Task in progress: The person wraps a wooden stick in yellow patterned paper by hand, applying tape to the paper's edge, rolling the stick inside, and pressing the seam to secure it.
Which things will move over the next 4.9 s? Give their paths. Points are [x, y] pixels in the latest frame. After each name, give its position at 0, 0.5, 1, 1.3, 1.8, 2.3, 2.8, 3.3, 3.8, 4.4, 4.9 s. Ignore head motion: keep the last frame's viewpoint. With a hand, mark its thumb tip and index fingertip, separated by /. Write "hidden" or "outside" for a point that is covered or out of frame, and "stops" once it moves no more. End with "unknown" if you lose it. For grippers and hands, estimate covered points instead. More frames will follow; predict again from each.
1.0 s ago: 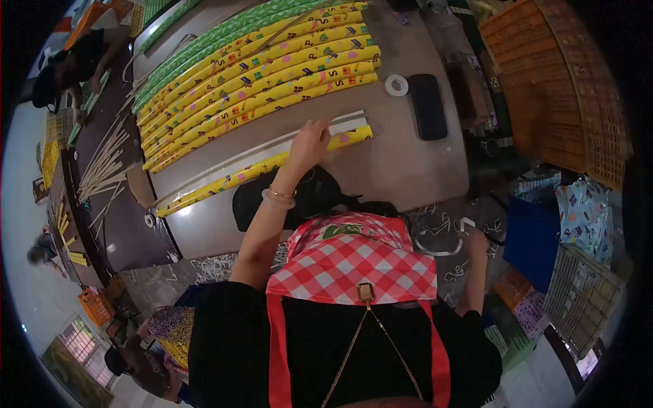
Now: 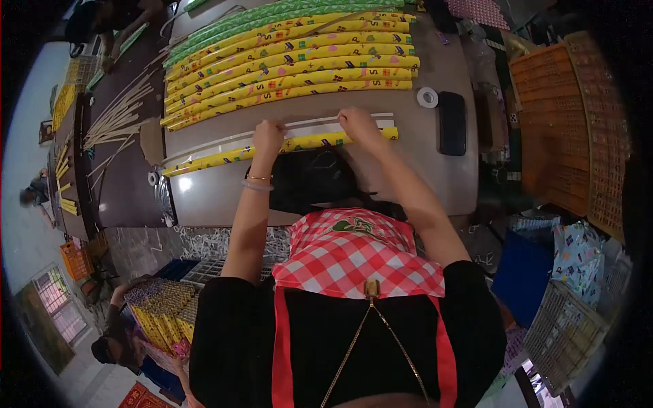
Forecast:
yellow patterned paper roll: [281, 146] [281, 146] [250, 151] [247, 147] [247, 154] [249, 145] [260, 152] [279, 154] [281, 154] [273, 155] [266, 150]
left hand: [285, 130]/[284, 129] [283, 128]/[282, 127] [242, 180]/[241, 175] [220, 192]/[217, 186] [186, 168]/[186, 161] [191, 158]/[189, 151] [198, 170]/[195, 161] [199, 177]/[196, 167] [199, 178]/[193, 166] [198, 176]/[193, 168] [196, 168]/[193, 161]
right hand: [342, 117]/[342, 119] [412, 111]/[411, 109] [336, 147]/[336, 136] [336, 147]/[334, 132] [338, 155]/[337, 142] [346, 141]/[345, 129] [352, 148]/[352, 135] [352, 154]/[354, 140] [356, 153]/[357, 139] [356, 153]/[354, 139] [359, 141]/[357, 131]

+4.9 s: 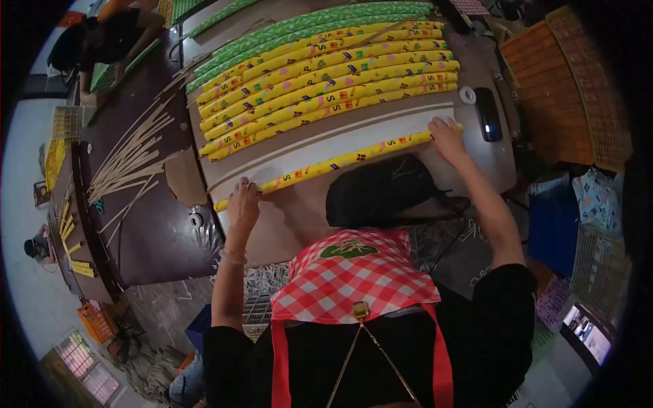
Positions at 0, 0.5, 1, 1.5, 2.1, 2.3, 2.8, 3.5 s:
yellow patterned paper roll: [337, 163] [347, 158] [359, 157] [356, 159] [335, 164] [334, 163] [327, 160] [328, 157]

